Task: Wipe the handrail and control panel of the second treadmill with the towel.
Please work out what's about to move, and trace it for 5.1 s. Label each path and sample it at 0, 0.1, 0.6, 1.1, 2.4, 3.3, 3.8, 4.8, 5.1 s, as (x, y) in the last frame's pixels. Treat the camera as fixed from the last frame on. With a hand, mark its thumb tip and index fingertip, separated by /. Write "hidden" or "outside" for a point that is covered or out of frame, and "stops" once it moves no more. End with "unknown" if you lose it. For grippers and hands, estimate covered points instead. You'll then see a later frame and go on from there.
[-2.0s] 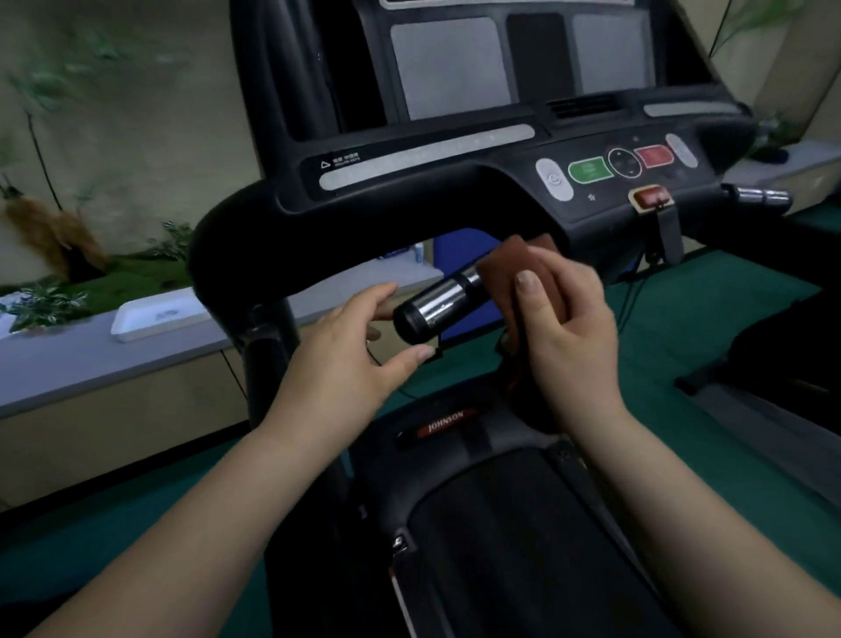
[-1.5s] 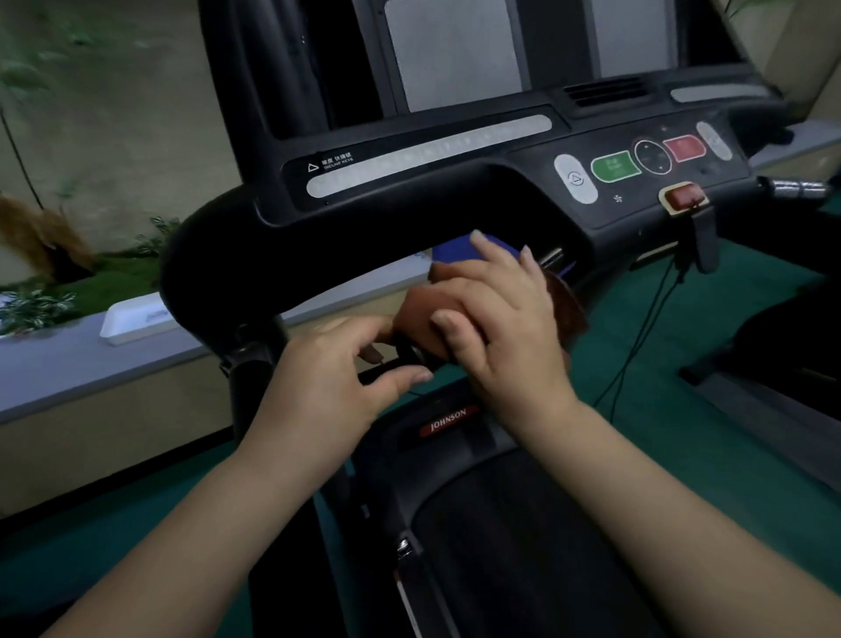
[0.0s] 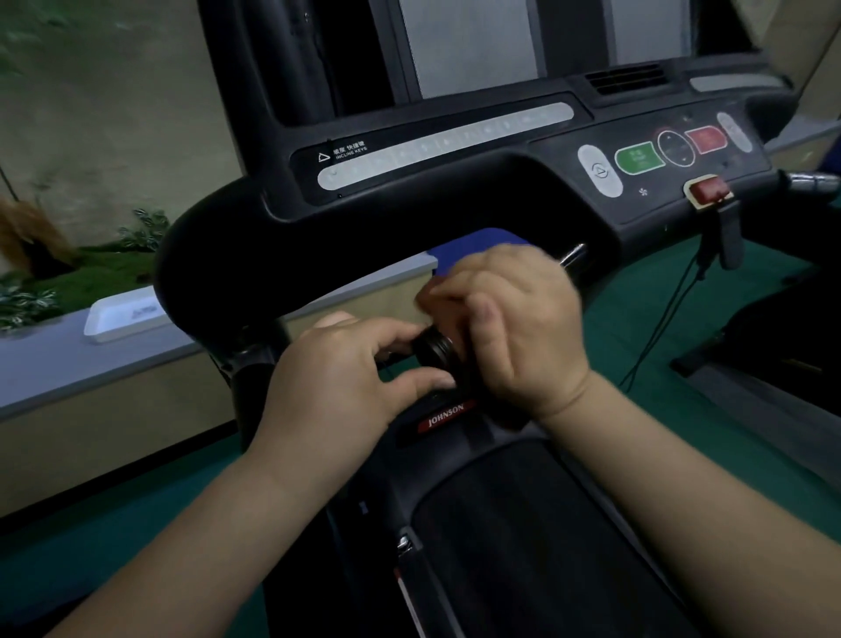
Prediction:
reddish-brown towel: (449, 316) (508, 275) (489, 282) (425, 330) (384, 336) (583, 319) (535, 332) (72, 321) (111, 160)
left hand: (459, 378)/(440, 331) (464, 385)/(454, 339) (459, 377)/(430, 324) (453, 377)/(429, 330) (381, 398)/(388, 358) (336, 454)/(319, 505) (327, 461)/(322, 502) (53, 185)/(91, 191) (134, 81)/(107, 40)
right hand: (484, 278)/(441, 283) (542, 229)/(492, 246) (519, 243)/(475, 262) (455, 292)/(428, 302) (407, 329)/(390, 324) (407, 282)/(431, 302) (374, 352)/(382, 325) (226, 240)/(209, 196) (298, 145)/(336, 93)

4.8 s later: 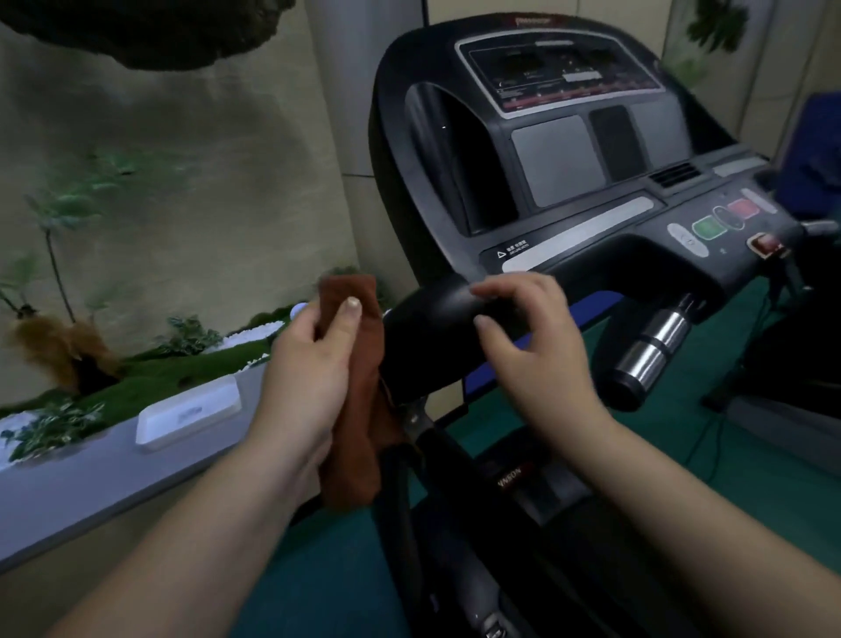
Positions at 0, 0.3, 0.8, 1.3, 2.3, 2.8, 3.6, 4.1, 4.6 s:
reddish-brown towel: (357, 395) (365, 273) (417, 98) (436, 131) (437, 132) (448, 121) (454, 130) (462, 194) (465, 190)
left hand: (354, 295)/(367, 296) (389, 220)/(372, 196) (423, 112)/(437, 71) (434, 127)/(449, 115) (434, 132)/(453, 107) (436, 128)/(466, 110) (443, 139)/(470, 119) (457, 200)/(479, 188) (462, 198)/(483, 187)
right hand: (478, 318)/(472, 289) (487, 248)/(504, 210) (463, 198)/(497, 134) (484, 184)/(499, 144) (502, 195)/(508, 144) (508, 190)/(511, 137) (529, 185)/(511, 155) (523, 186)/(509, 161) (532, 192)/(545, 221)

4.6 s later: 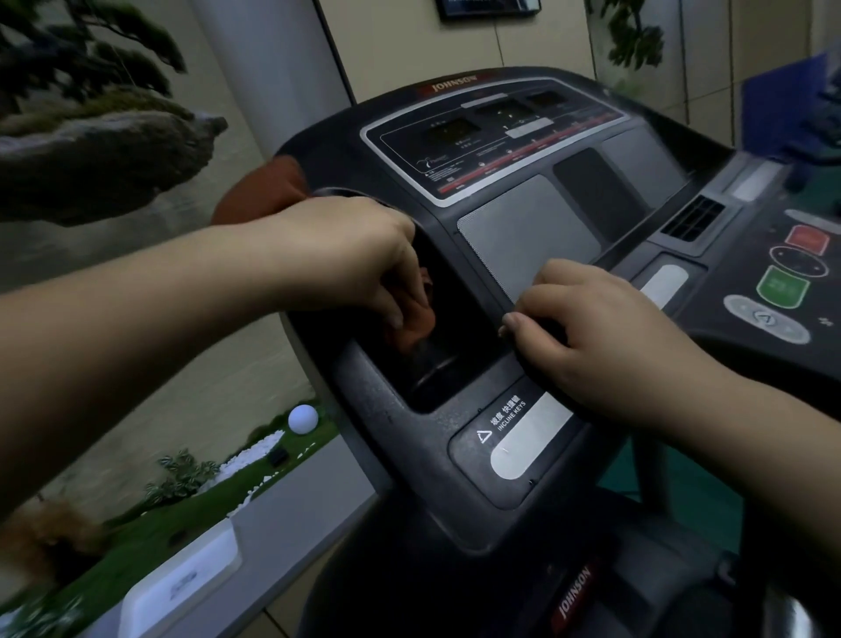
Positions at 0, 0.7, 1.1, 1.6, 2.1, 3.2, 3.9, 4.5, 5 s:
reddish-brown towel: (410, 316) (326, 229) (325, 225) (330, 218) (327, 226) (413, 371) (442, 370) (375, 259) (349, 217)
left hand: (407, 330)/(435, 304) (429, 365)/(455, 346) (419, 378)/(441, 368) (416, 396)/(431, 380) (421, 385)/(435, 367) (417, 425)/(445, 391) (442, 398)/(457, 371) (367, 273)/(394, 247) (428, 360)/(463, 338)
right hand: (505, 311)/(536, 342) (515, 309)/(523, 333) (512, 310)/(526, 334) (513, 308)/(520, 331) (512, 309)/(518, 331) (514, 312)/(534, 340) (556, 300)/(518, 283) (555, 306)/(517, 294) (556, 309)/(516, 294)

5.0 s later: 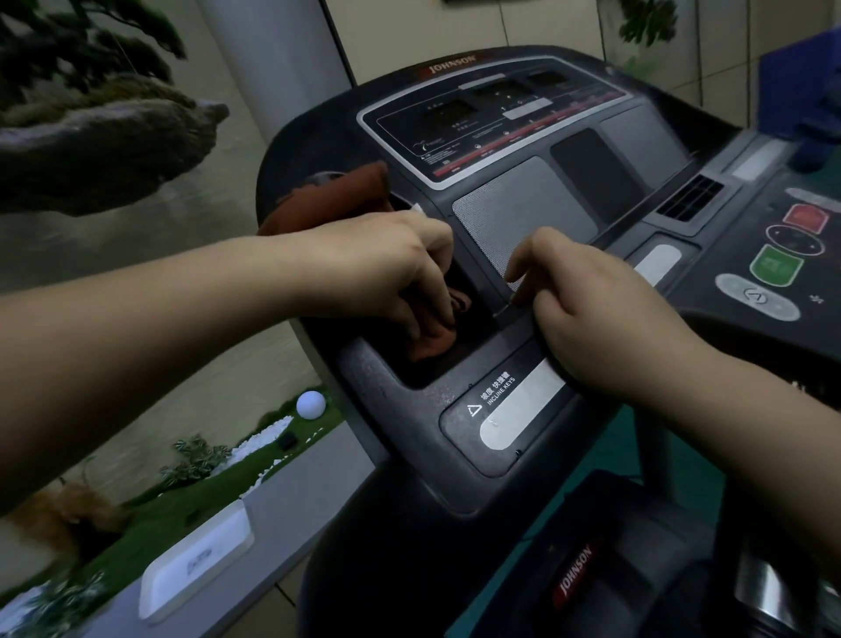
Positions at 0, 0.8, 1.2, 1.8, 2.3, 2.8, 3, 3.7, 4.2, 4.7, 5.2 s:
reddish-brown towel: (344, 200) (347, 205) (345, 216) (359, 220) (476, 351) (462, 368) (458, 418) (366, 273) (378, 315) (381, 296) (379, 254)
left hand: (423, 340)/(458, 318) (400, 355)/(422, 350) (429, 332)/(468, 316) (420, 367)/(421, 359) (511, 402)/(524, 356) (497, 420)/(513, 367) (502, 477)/(522, 420) (394, 282)/(391, 254) (403, 315)/(409, 292) (395, 292)/(399, 279) (388, 270)/(406, 242)

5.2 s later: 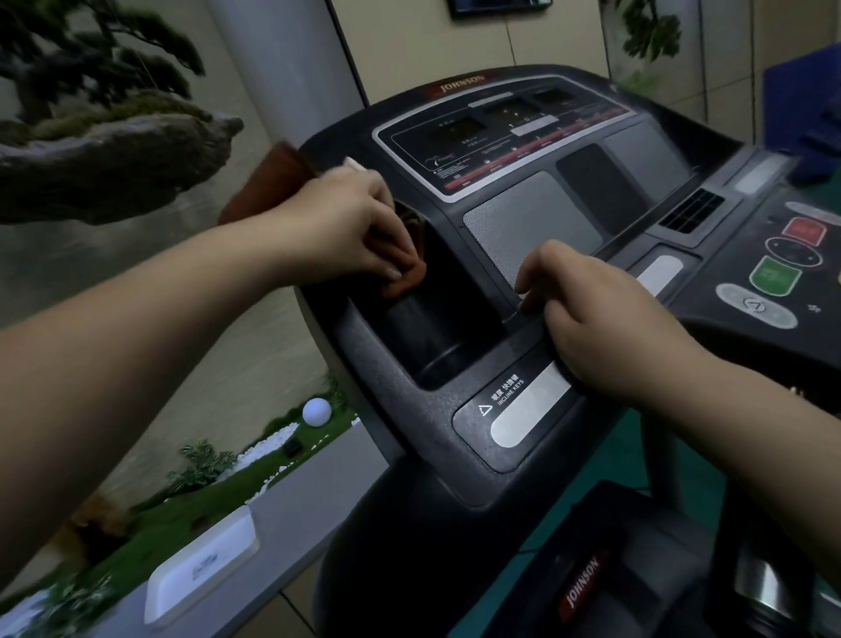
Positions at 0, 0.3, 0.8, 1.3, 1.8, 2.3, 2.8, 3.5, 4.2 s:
reddish-brown towel: (394, 263) (360, 236) (355, 229) (418, 345) (424, 400) (510, 621) outside hidden hidden
left hand: (403, 278)/(420, 252) (457, 345)/(470, 319) (446, 361)/(428, 354) (458, 383)/(445, 371) (459, 426)/(441, 364) outside/(513, 565) outside unknown
right hand: (557, 298)/(519, 288) (557, 296)/(520, 287) (558, 296)/(521, 285) (560, 296)/(522, 288) (561, 359)/(522, 331) outside unknown

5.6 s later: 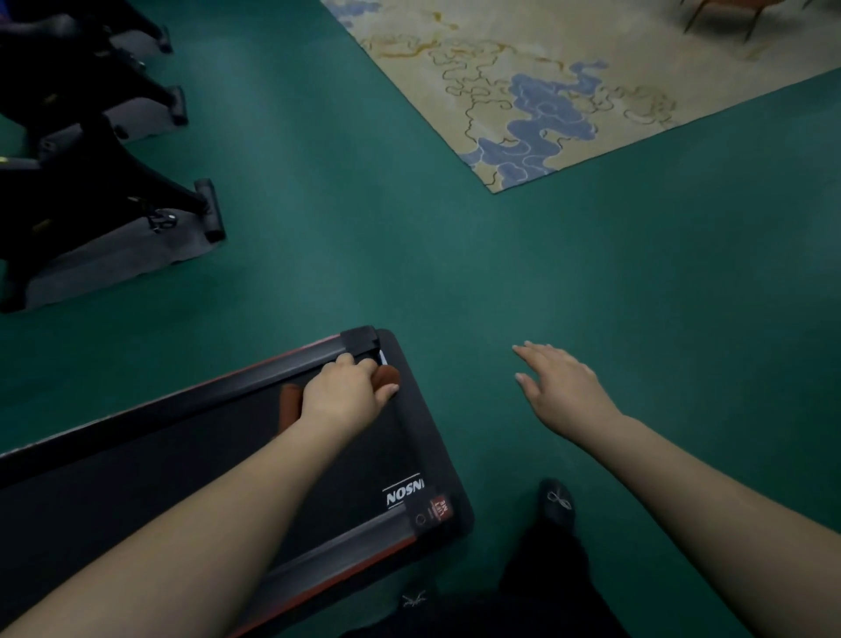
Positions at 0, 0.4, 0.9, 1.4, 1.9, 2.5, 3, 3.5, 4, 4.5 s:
reddish-brown towel: (382, 378) (438, 285) (360, 207) (280, 144) (189, 119) (10, 140) outside outside outside outside
left hand: (394, 380)/(372, 369) (452, 284)/(429, 280) (370, 199)/(350, 209) (288, 137)/(271, 149) (194, 108)/(180, 126) (13, 125)/outside outside outside outside outside
right hand: (519, 373)/(517, 344) (542, 244)/(530, 228) (446, 153)/(436, 145) (345, 92)/(334, 88) (231, 75)/(214, 75) (58, 87)/(35, 88) outside outside outside outside

